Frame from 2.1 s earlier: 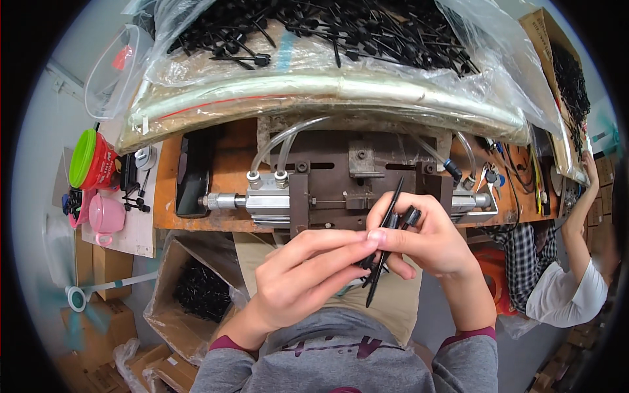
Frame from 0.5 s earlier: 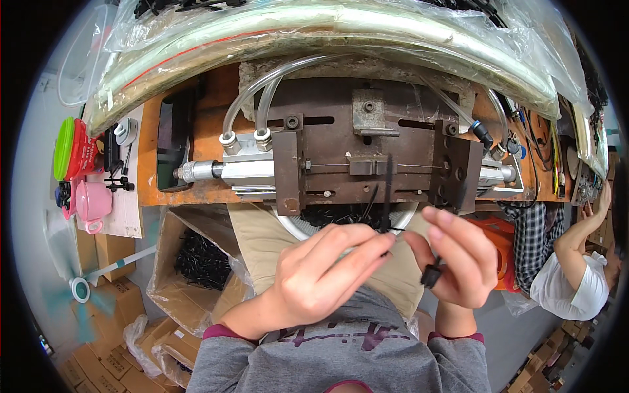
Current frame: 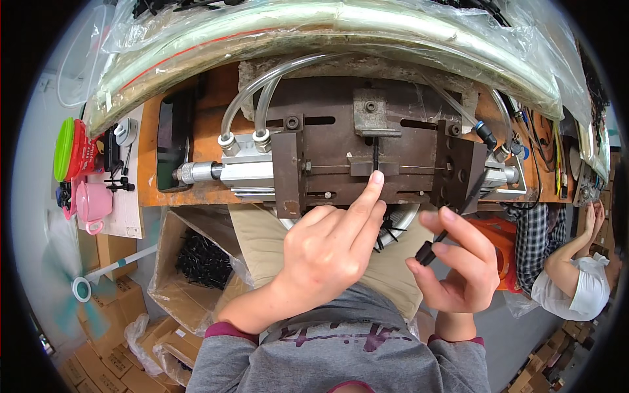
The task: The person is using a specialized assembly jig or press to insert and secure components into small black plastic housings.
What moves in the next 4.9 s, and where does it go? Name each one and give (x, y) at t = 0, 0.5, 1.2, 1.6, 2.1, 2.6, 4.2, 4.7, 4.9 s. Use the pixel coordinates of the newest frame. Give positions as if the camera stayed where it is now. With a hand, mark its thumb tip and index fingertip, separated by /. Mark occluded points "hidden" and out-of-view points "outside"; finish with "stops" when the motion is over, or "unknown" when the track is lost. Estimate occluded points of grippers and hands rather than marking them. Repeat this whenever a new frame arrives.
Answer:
black mascara wand: (450, 224) (389, 194) (373, 160) hidden hidden hidden hidden hidden hidden
black mascara wand: hidden hidden hidden (402, 106) (381, 164) (376, 167) (376, 172) (377, 163) (376, 175)
bunch of black mascara wands: hidden hidden hidden hidden outside outside (443, 248) (441, 244) (423, 249)
left hand: (368, 223)/(373, 206) (384, 143)/(401, 107) outside (379, 207)/(392, 169) (377, 228)/(378, 211) (370, 228)/(372, 212) (361, 238)/(371, 216) (370, 233)/(375, 207) (403, 274)/(405, 211)
right hand: (399, 260)/(433, 244) (389, 234)/(399, 220) (372, 231)/(382, 219) outside outside outside (436, 246)/(447, 230) (432, 242)/(443, 230) (412, 249)/(423, 236)

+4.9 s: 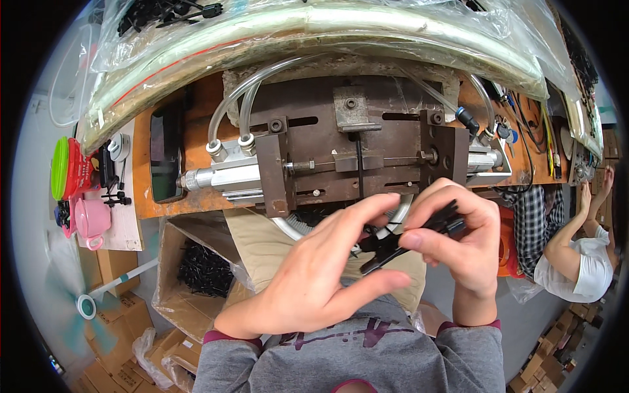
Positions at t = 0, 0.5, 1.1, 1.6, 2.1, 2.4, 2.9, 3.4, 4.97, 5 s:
bunch of black mascara wands: (413, 238) (382, 233) (314, 233) (294, 233) (309, 229) (307, 223) (273, 227) (313, 221) hidden hidden
black mascara wand: hidden hidden (373, 174) (361, 163) (358, 172) hidden hidden hidden hidden hidden
black mascara wand: hidden hidden hidden hidden hidden (360, 199) (360, 160) (358, 180) hidden hidden
left hand: (395, 264)/(391, 201) (380, 251)/(386, 231) (321, 245)/(334, 250) (302, 242)/(327, 239) (318, 235)/(342, 233) (324, 226)/(339, 223) (289, 228)/(314, 223) (331, 229)/(353, 218) (355, 271)/(348, 201) (353, 272)/(345, 195)
right hand: (401, 239)/(411, 224) (418, 230)/(427, 197) (379, 227)/(379, 213) (364, 220)/(364, 201) (355, 266)/(348, 253) (369, 256)/(369, 231) (378, 225)/(373, 206) (366, 274)/(356, 252) (378, 233)/(372, 214) (376, 232)/(370, 213)

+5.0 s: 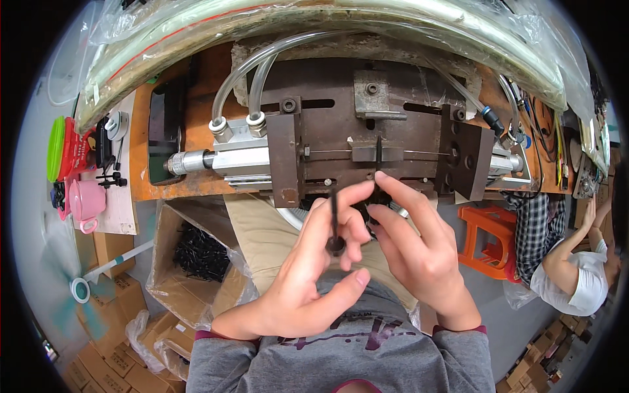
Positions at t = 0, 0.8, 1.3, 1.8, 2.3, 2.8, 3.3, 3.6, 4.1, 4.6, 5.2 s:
black mascara wand: (334, 221) (362, 160) (376, 140) (375, 139) hidden hidden hidden hidden hidden hidden hidden
bunch of black mascara wands: hidden hidden outside outside (439, 44) (388, 211) (459, 166) (452, 166) (406, 188) hidden hidden
black mascara wand: hidden hidden hidden hidden hidden (370, 252) (377, 155) (378, 148) (379, 164) hidden hidden
black mascara wand: hidden hidden hidden hidden hidden hidden hidden hidden hidden (451, 185) (442, 212)
left hand: (364, 271)/(360, 187) (366, 243)/(365, 215) (372, 212)/(375, 195) (372, 211)/(373, 196) (402, 245)/(397, 171) (369, 273)/(375, 220) (365, 212)/(377, 195) (365, 209)/(375, 194) (406, 238)/(420, 217) (373, 229)/(387, 204) (364, 217)/(372, 194)
right hand: (387, 228)/(383, 207) (452, 76)/(461, 49) outside outside (460, 67)/(462, 25) (413, 231)/(412, 205) (448, 196)/(473, 176) (442, 198)/(467, 174) (408, 215)/(420, 183) (425, 233)/(457, 209) (409, 243)/(430, 214)

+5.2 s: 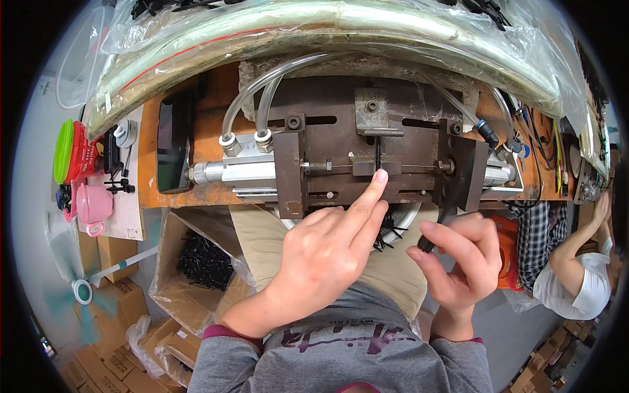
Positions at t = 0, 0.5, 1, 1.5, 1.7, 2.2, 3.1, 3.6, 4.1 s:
black mascara wand: (439, 224) (381, 166) (390, 161) hidden hidden hidden hidden hidden hidden
bunch of black mascara wands: hidden hidden hidden hidden hidden outside outside outside (438, 84)
left hand: (366, 228)/(374, 207) (371, 292)/(368, 270) unknown
right hand: (407, 253)/(427, 225) (381, 228)/(379, 210) (392, 222)/(386, 203) (388, 186)/(407, 160) outside outside outside outside (430, 61)/(421, 106)

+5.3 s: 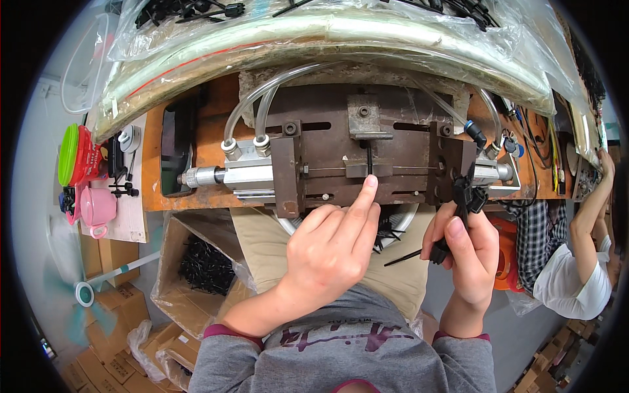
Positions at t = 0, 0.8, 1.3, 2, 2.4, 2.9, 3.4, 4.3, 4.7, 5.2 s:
bunch of black mascara wands: (457, 214) (418, 246) (427, 239) (438, 224) (423, 221) (450, 226) (450, 238) hidden hidden hidden
black mascara wand: hidden hidden (359, 197) (369, 167) (369, 180) hidden hidden hidden hidden hidden
black mascara wand: hidden hidden hidden hidden hidden hidden hidden (467, 193) (483, 219) (436, 209)
left hand: (366, 225)/(370, 207) (376, 245)/(390, 216) (349, 245)/(354, 232) (365, 225)/(370, 205) (395, 271)/(401, 248) (362, 235)/(372, 212) (368, 235)/(371, 209) (364, 232)/(369, 212) (364, 228)/(367, 208) (364, 226)/(368, 208)
right hand: (447, 220)/(430, 222) (402, 260)/(396, 251) (411, 251)/(408, 252) (430, 226)/(420, 234) (403, 223)/(401, 231) (457, 217)/(429, 213) (420, 250)/(435, 234) (436, 226)/(461, 190) (424, 237)/(476, 225) (407, 232)/(428, 220)

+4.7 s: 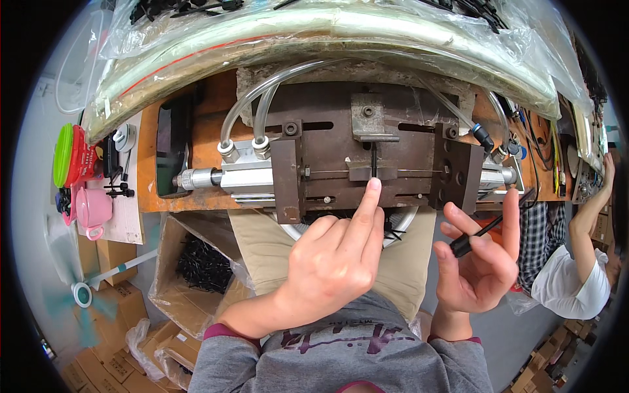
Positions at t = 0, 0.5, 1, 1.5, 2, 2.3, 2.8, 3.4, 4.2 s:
black mascara wand: (488, 226) (441, 214) (375, 171) (374, 165) hidden hidden hidden hidden hidden
black mascara wand: outside outside outside outside (378, 147) (385, 189) (375, 175) (374, 162) (374, 160)
bunch of black mascara wands: hidden hidden hidden hidden (484, 10) outside outside outside hidden
left hand: (366, 232)/(370, 212) (366, 230)/(371, 211) outside outside (357, 242)/(382, 221) (364, 263)/(385, 246) (367, 243)/(377, 225) (371, 226)/(376, 210) (366, 226)/(371, 213)
right hand: (429, 242)/(482, 233) (411, 237)/(433, 226) (383, 230)/(385, 220) (380, 226)/(381, 217) (504, 21)/outside outside outside (428, 1)/outside unknown

